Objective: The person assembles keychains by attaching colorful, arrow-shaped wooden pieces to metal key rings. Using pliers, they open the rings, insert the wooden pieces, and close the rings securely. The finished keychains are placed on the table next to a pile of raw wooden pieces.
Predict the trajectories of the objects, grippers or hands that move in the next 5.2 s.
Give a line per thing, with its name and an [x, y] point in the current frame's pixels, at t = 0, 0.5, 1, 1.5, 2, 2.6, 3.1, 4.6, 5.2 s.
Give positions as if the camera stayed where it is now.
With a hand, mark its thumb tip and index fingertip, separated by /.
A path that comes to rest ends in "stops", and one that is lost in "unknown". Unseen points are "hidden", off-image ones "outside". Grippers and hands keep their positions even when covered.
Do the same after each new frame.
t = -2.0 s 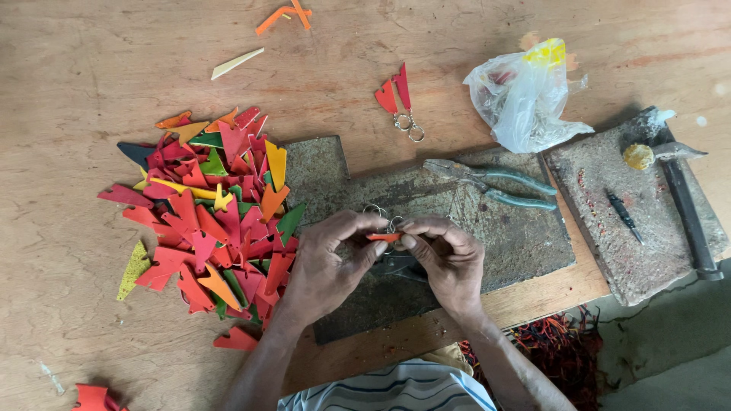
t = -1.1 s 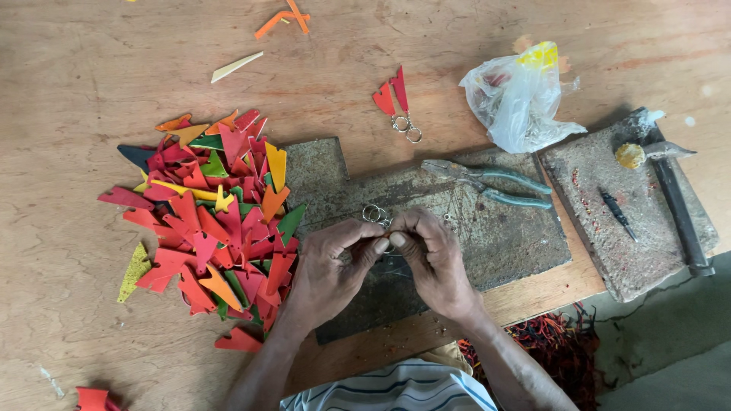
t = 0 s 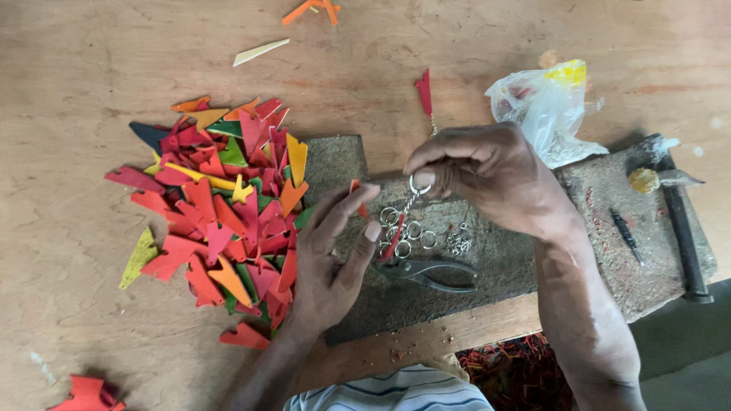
orange-red arrow-shaped piece: [360, 201] [372, 203] [363, 193] [353, 198] [363, 211] [377, 222] stops
keychain with red heart-shaped tag: [400, 226] [383, 234] [381, 219] [405, 103] [405, 112] stops
left hand: [372, 231]/[366, 198] [381, 231]/[387, 217] [380, 228]/[378, 200] [360, 222]/[368, 199] [369, 221]/[370, 193] [369, 221]/[380, 203] [381, 231]/[372, 205] [380, 227]/[382, 212] [384, 229]/[385, 216]
right hand: [423, 170]/[415, 173] [400, 190]/[387, 184] [416, 172]/[402, 173] [422, 92]/[417, 97] [430, 138]/[424, 137] [418, 223]/[408, 213] [449, 219]/[442, 210] [455, 243]/[446, 235] [457, 233]/[446, 230]

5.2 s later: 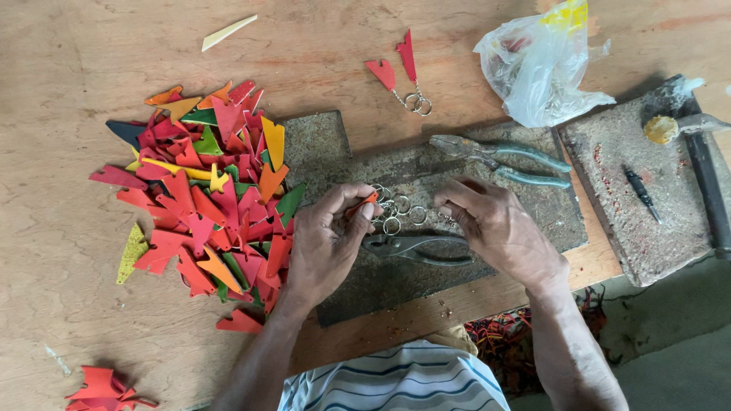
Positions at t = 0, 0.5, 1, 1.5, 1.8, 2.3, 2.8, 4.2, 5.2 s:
orange-red arrow-shaped piece: [363, 203] [364, 204] [373, 203] [375, 202] [380, 204] [416, 216] hidden [390, 202] [387, 213]
left hand: [371, 206]/[373, 192] [373, 207]/[375, 194] [376, 210]/[377, 200] [376, 209]/[378, 198] [378, 215]/[382, 197] [439, 216]/[437, 201] [429, 217]/[429, 210] [397, 207]/[401, 196] [405, 221]/[402, 210]
right hand: [450, 207]/[437, 204] [448, 204]/[438, 196] [448, 211]/[436, 206] [446, 207]/[439, 199] [445, 206]/[441, 200] [451, 211]/[454, 190] [456, 210]/[449, 199] [421, 202]/[420, 194] [412, 219]/[410, 212]

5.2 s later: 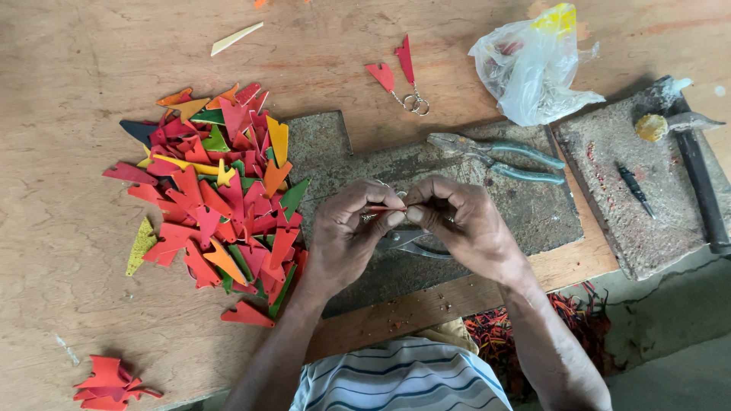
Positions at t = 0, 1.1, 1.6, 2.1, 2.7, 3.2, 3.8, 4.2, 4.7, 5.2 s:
orange-red arrow-shaped piece: [385, 209] [381, 213] [393, 224] [385, 231] [384, 228] [383, 224] [377, 222] [370, 215] stops
left hand: [403, 217]/[400, 206] [400, 224]/[395, 211] [393, 217]/[393, 206] [391, 211]/[395, 203] [393, 212]/[394, 204] [386, 208]/[390, 206] [378, 201]/[383, 203] [368, 193]/[373, 197] stops
right hand: [411, 215]/[408, 208] [412, 211]/[412, 210] [403, 209]/[403, 200] [410, 212]/[402, 197] [412, 209]/[405, 197] [431, 201]/[417, 194] [423, 196]/[418, 191] [422, 188]/[416, 185] [419, 190]/[409, 176] [410, 190]/[404, 182]

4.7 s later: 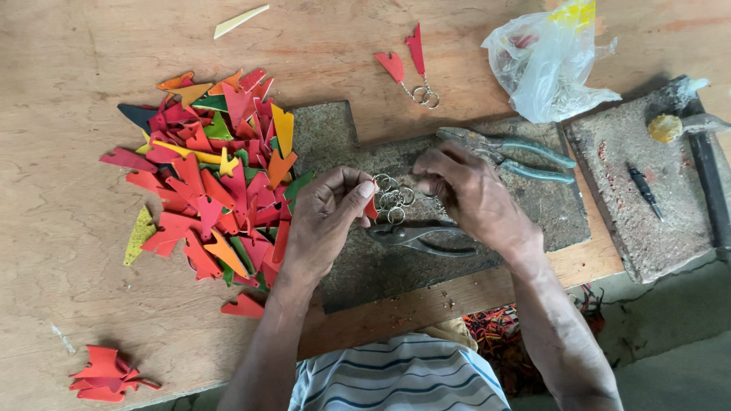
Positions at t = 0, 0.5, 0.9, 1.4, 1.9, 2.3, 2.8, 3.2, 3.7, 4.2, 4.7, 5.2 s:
metal key ring with chain: hidden hidden hidden hidden [412, 154] [415, 149] [418, 142] [380, 125] [424, 155] [419, 163] [415, 163] [400, 163]
metal key ring with chain: [383, 183] [383, 183] [393, 179] [406, 176] [410, 171] [404, 161] [397, 163] [397, 163] [397, 163] [397, 163] [397, 163] hidden
plain metal key ring: hidden hidden hidden hidden hidden [390, 127] [390, 127] [369, 139] [359, 141] stops
left hand: [368, 185]/[372, 189] [369, 186]/[373, 191] [369, 184]/[373, 189] [367, 187]/[371, 190] [370, 189]/[374, 192] [370, 189]/[374, 191] [371, 188]/[375, 191] [369, 187]/[373, 192] [373, 189]/[380, 191] [375, 190]/[382, 192] [377, 190]/[383, 189] [383, 196]/[385, 196]
right hand: [424, 184]/[415, 170] [415, 184]/[410, 175] [384, 181]/[384, 165] [407, 171]/[403, 160] [414, 145]/[410, 146] [409, 157]/[399, 153] [419, 133]/[416, 133] [383, 117]/[380, 119] [428, 158]/[407, 156] [425, 172]/[418, 160] [413, 174]/[413, 157] [396, 175]/[411, 154]

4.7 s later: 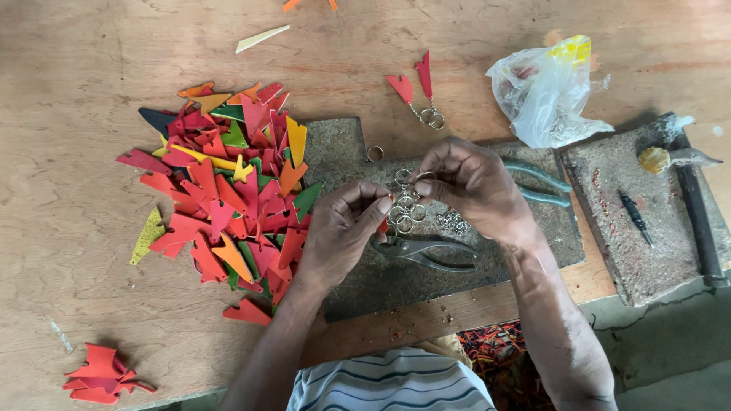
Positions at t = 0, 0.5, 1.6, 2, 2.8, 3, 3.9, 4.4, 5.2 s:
metal key ring with chain: [423, 178] [410, 177] [409, 175] [399, 179] [401, 208] hidden hidden hidden hidden
left hand: [386, 202]/[391, 201] [392, 207]/[394, 207] [373, 200]/[378, 195] [371, 203]/[375, 196] [386, 208]/[391, 200] [385, 212]/[397, 196] [383, 213]/[392, 208] [380, 210]/[394, 204] [377, 201]/[381, 193]
right hand: [420, 189]/[421, 172] [406, 187]/[421, 168] [417, 175]/[422, 162] [406, 204]/[401, 188] [398, 203]/[403, 193] [395, 208]/[403, 199] [390, 210]/[400, 195] [398, 214]/[405, 194] [439, 285]/[431, 235]

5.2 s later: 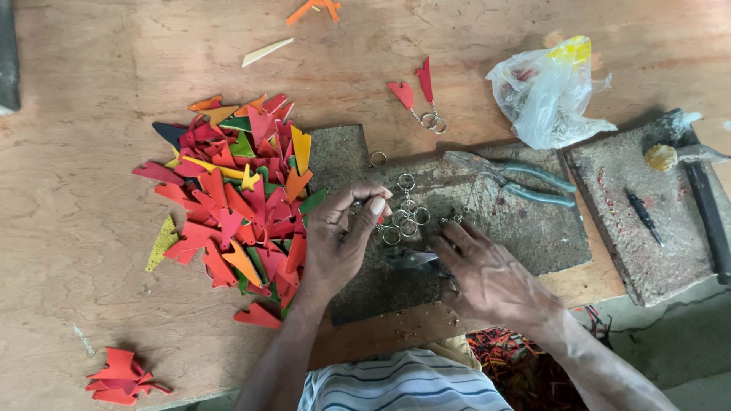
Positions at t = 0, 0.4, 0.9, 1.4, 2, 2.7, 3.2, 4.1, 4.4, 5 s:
dark metal slip-joint pliers: [420, 260] [451, 238] [419, 261] [415, 264] [412, 263] [420, 260] [434, 261] [438, 258] stops
left hand: [379, 204]/[384, 197] [376, 203]/[378, 194] [390, 211]/[399, 204] [387, 213]/[395, 207] [388, 215]/[393, 205] [387, 209]/[393, 201] [386, 216]/[399, 209] [380, 223]/[401, 208] [386, 221]/[405, 207] [392, 220]/[404, 207]
right hand: [445, 288]/[436, 238] [443, 260]/[439, 258] [423, 273]/[384, 277] [414, 275]/[383, 283] [414, 274]/[383, 286] [426, 271]/[401, 283] [442, 270]/[422, 290] [452, 260]/[435, 287] [454, 259]/[433, 286] [450, 265]/[440, 291]

